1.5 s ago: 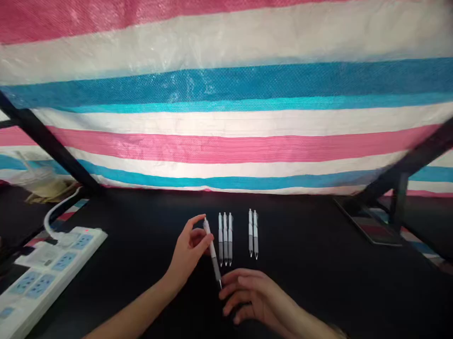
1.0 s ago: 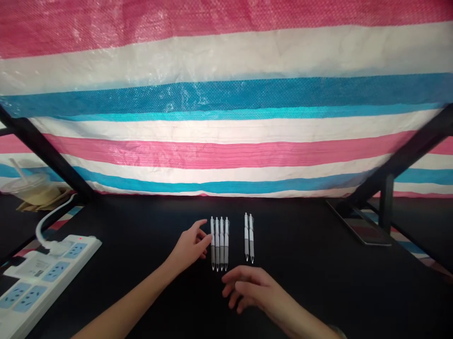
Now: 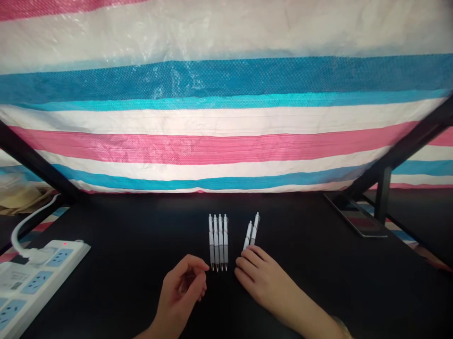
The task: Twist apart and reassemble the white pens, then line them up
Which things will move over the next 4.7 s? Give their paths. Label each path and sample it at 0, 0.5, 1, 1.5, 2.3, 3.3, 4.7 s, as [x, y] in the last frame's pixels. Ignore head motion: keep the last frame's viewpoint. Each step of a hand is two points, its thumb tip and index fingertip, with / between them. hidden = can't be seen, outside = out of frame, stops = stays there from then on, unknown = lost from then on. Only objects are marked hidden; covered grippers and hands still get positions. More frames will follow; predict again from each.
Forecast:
white pen with gray grip: [247, 241] [252, 263] [207, 286] [213, 287] [213, 285] [211, 282] [213, 274]
left hand: [203, 270]/[208, 272] [194, 257]/[195, 252] [192, 258]/[197, 266] [198, 261]/[201, 271] [193, 258]/[197, 266] [189, 257]/[195, 263] [187, 252]/[191, 262]
right hand: [240, 270]/[236, 273] [273, 265]/[280, 275] [224, 310]/[218, 314] [227, 311]/[235, 317] [228, 288]/[232, 307] [232, 301]/[239, 302] [238, 292]/[248, 290]

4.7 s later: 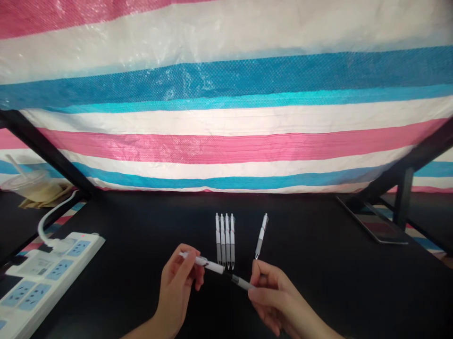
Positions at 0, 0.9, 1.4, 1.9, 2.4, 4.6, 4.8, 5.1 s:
white pen with gray grip: [221, 271] [222, 277] [221, 277] [220, 279] [222, 275] [208, 255] [208, 255] [213, 238]
left hand: [195, 249]/[199, 259] [202, 256]/[202, 271] [200, 255]/[202, 270] [202, 256]/[203, 270] [201, 259]/[205, 265] [208, 236]/[205, 224] [207, 233]/[205, 218] [215, 224]/[211, 207]
right hand: [246, 291]/[256, 290] [237, 284]/[246, 290] [237, 280]/[239, 289] [240, 278]/[245, 323] [241, 279]/[258, 318] unknown

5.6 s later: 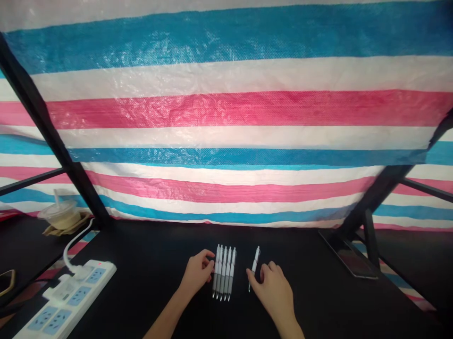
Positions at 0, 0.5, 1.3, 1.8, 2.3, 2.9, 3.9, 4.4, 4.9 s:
white pen with gray grip: [253, 268] [256, 260] [211, 293] [209, 290] [209, 291] [209, 292] [207, 287] [205, 282] [213, 290]
left hand: [215, 261]/[216, 259] [213, 255]/[213, 252] [212, 263]/[211, 269] [209, 260]/[208, 265] [209, 261]/[206, 265] [209, 260]/[205, 264] [201, 247]/[198, 254] [197, 242]/[196, 250] [210, 258]/[207, 262]
right hand: [253, 269]/[262, 284] [259, 263]/[261, 279] [212, 312]/[209, 334] [212, 313]/[207, 327] [212, 314]/[208, 326] [212, 314]/[206, 322] [210, 326]/[215, 332] [215, 335]/[219, 336] [215, 324]/[216, 331]

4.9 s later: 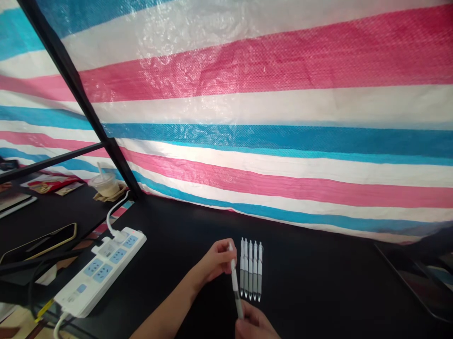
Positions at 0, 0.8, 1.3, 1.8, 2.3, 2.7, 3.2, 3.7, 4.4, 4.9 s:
white pen with gray grip: [236, 285] [235, 285] [234, 285] [234, 284] [233, 269] [234, 273] [232, 269] [234, 273] [232, 272] [236, 267]
left hand: [235, 252]/[230, 254] [232, 260]/[230, 260] [233, 258]/[231, 260] [233, 258]/[234, 260] [238, 246]/[236, 231] [238, 246]/[235, 238] [236, 242]/[233, 235] [235, 243]/[229, 239] [234, 241]/[229, 238] [237, 243]/[235, 233]
right hand: [238, 322]/[237, 326] [236, 306]/[235, 321] [241, 298]/[227, 312] [237, 307]/[232, 326] [241, 301]/[223, 299] [243, 319]/[223, 294] [242, 319]/[223, 296] [241, 315]/[224, 297] [240, 316]/[224, 303] [240, 318]/[224, 314]

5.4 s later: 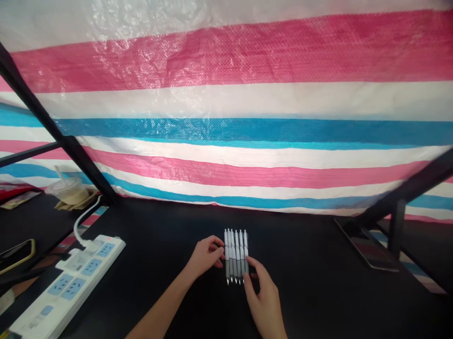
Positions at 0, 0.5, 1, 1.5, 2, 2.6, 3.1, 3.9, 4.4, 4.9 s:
white pen with gray grip: [227, 256] [236, 256] stops
left hand: [226, 250]/[224, 248] [233, 257]/[234, 255] [229, 253]/[229, 249] [220, 254]/[221, 249] unknown
right hand: [245, 272]/[245, 257] [254, 270]/[254, 256] [263, 266]/[261, 258] [260, 262]/[260, 253] [256, 264]/[257, 253] [259, 270]/[260, 264] [274, 276]/[268, 266] [277, 281]/[270, 272] [276, 283]/[269, 277] [270, 275]/[264, 266]

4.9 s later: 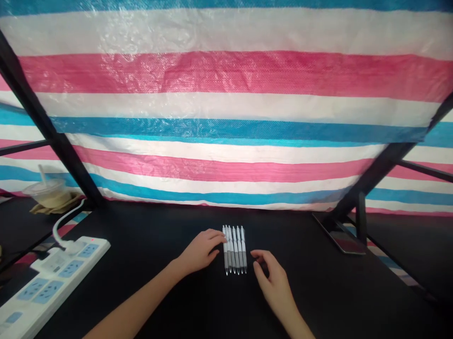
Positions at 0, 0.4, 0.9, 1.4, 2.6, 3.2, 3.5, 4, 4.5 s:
white pen with gray grip: [225, 250] [219, 257] [224, 266] [219, 265] [223, 270] stops
left hand: [216, 250]/[229, 243] [213, 244]/[223, 246] [218, 249]/[226, 249] [216, 237]/[216, 235] [223, 245]/[223, 243] [220, 241]/[220, 237] stops
right hand: [256, 261]/[250, 254] [250, 252]/[245, 252] [228, 275]/[224, 298] [230, 277]/[218, 295] [225, 301]/[229, 311] [229, 282]/[224, 293] [229, 282]/[223, 291] [229, 283]/[223, 292] [227, 286]/[227, 295]

